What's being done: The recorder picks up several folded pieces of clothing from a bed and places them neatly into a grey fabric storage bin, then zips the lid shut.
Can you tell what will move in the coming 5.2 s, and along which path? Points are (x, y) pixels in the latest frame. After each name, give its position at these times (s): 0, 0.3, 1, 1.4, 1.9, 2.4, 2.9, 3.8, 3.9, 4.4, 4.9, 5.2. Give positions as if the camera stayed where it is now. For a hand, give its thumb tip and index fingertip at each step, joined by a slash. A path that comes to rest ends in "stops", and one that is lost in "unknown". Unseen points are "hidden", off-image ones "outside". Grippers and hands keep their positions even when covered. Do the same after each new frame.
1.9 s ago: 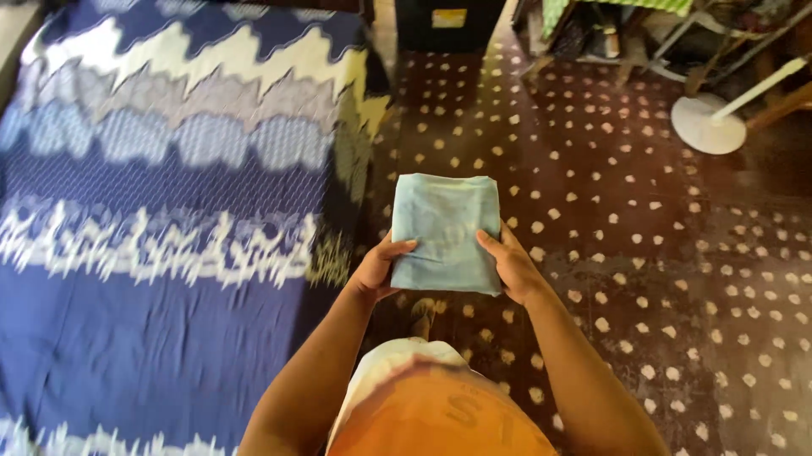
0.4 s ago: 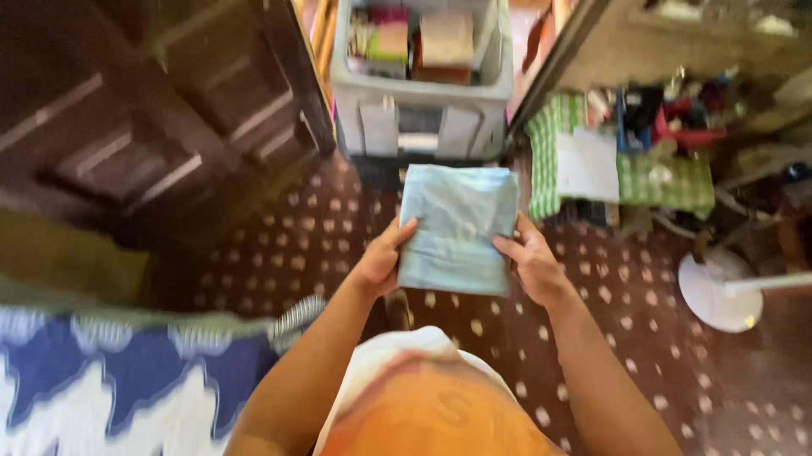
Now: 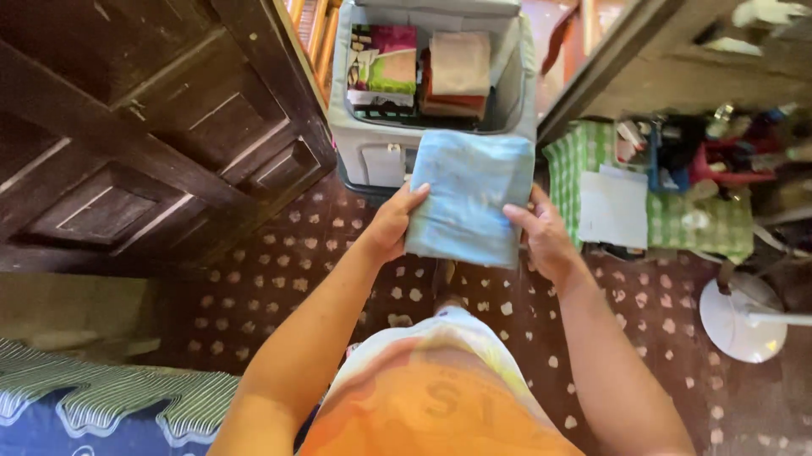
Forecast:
light blue folded garment: (469, 198) (465, 91) (442, 114) (442, 141) (442, 148) (432, 143) (432, 143) (432, 143) hidden hidden hidden hidden
left hand: (426, 187)/(439, 175) (434, 83)/(437, 74) (422, 113)/(419, 109) (423, 147)/(410, 137) (429, 163)/(428, 152) (412, 80)/(409, 69) (360, 138)/(348, 130) outside outside outside outside outside
right hand: (507, 211)/(506, 182) (499, 96)/(498, 79) (458, 107)/(461, 102) (459, 141)/(471, 138) (450, 171)/(448, 157) (467, 107)/(462, 98) (435, 95)/(423, 86) (292, 396)/(272, 399) (285, 453)/outside outside outside outside

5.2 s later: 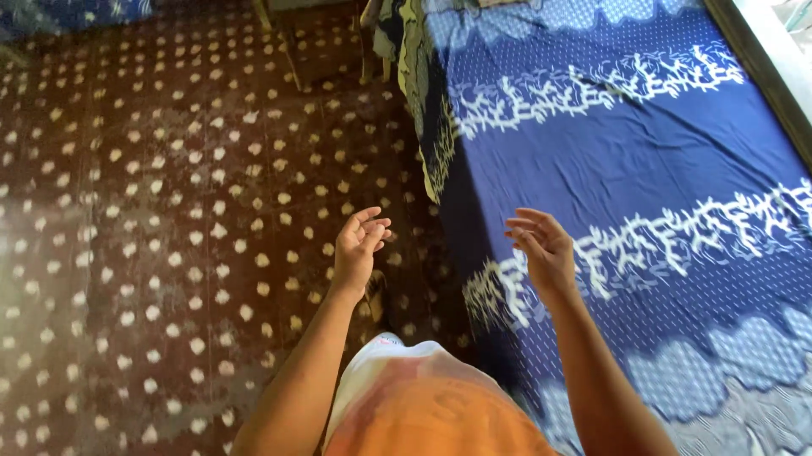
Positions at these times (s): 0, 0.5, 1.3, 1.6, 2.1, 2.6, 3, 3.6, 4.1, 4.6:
white folded garment: hidden outside outside outside outside outside outside (464, 87) (410, 185) (403, 339)
left hand: (379, 225)/(378, 211) (362, 60)/(365, 56) outside outside outside outside outside (496, 31)/(482, 64) (456, 152)/(434, 174) (461, 339)/(426, 349)
right hand: (516, 227)/(517, 212) (470, 85)/(474, 76) outside outside outside outside outside (464, 58)/(478, 82) (389, 172)/(400, 197) (372, 348)/(375, 377)

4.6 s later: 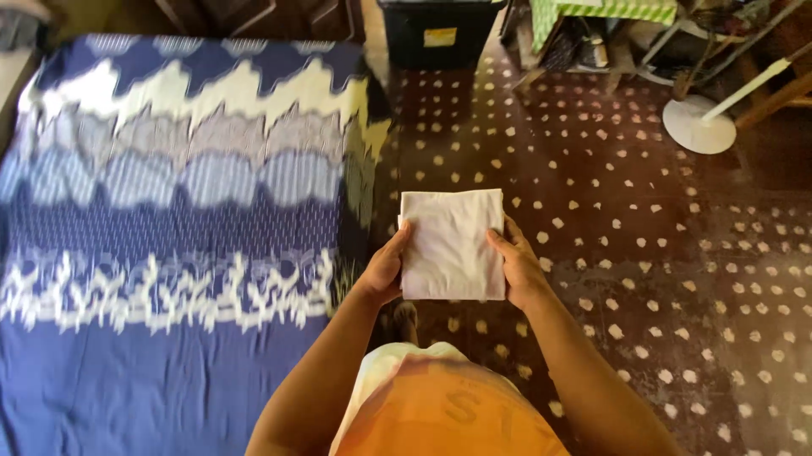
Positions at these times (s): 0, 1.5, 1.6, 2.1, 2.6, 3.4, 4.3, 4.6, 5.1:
white folded garment: (452, 244) outside outside outside outside outside outside stops
left hand: (407, 224)/(435, 229) outside outside outside outside outside outside outside outside
right hand: (489, 231)/(486, 214) outside outside outside outside outside outside outside outside

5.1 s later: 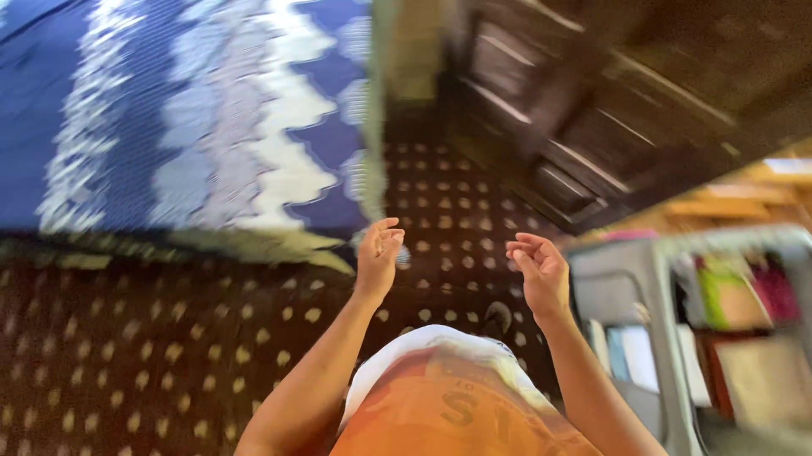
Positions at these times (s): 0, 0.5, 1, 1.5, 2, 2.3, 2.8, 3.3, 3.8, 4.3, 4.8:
left hand: (399, 236)/(396, 222) (200, 281)/(192, 271) (13, 308)/(11, 304) outside outside outside outside outside outside outside outside
right hand: (519, 252)/(518, 237) (318, 215)/(313, 205) (107, 196)/(102, 191) outside outside outside outside outside outside outside outside

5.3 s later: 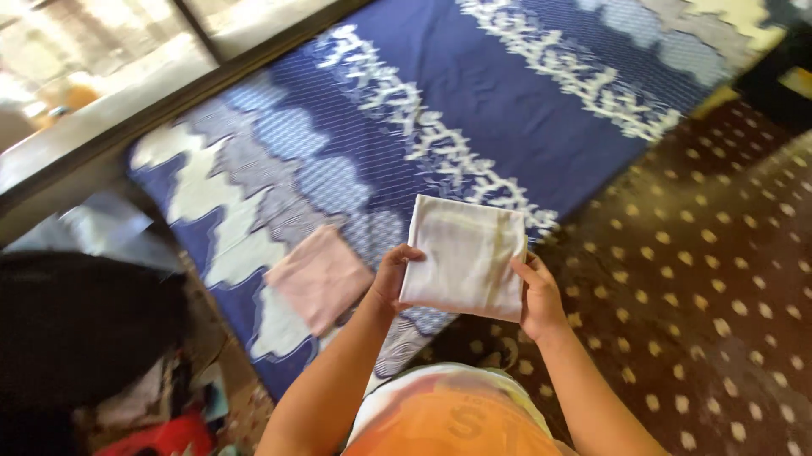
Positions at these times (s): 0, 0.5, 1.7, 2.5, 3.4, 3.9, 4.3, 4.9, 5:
white folded garment: (464, 258) (633, 250) outside outside outside outside outside outside outside
left hand: (418, 254)/(447, 245) (630, 229)/(641, 235) outside outside outside outside outside outside outside
right hand: (516, 260)/(511, 253) (758, 260)/(732, 245) outside outside outside outside outside outside outside

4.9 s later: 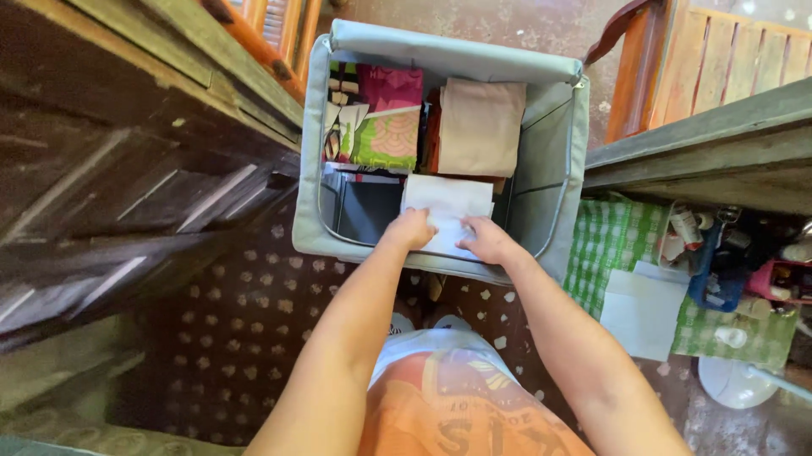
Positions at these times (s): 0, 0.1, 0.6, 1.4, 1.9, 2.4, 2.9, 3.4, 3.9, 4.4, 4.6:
left hand: (437, 230)/(428, 215) (433, 224)/(425, 205) (331, 288)/(326, 259) outside outside outside outside outside outside outside outside
right hand: (458, 244)/(462, 222) (462, 239)/(466, 217) (442, 264)/(440, 237) outside outside outside outside outside outside outside outside

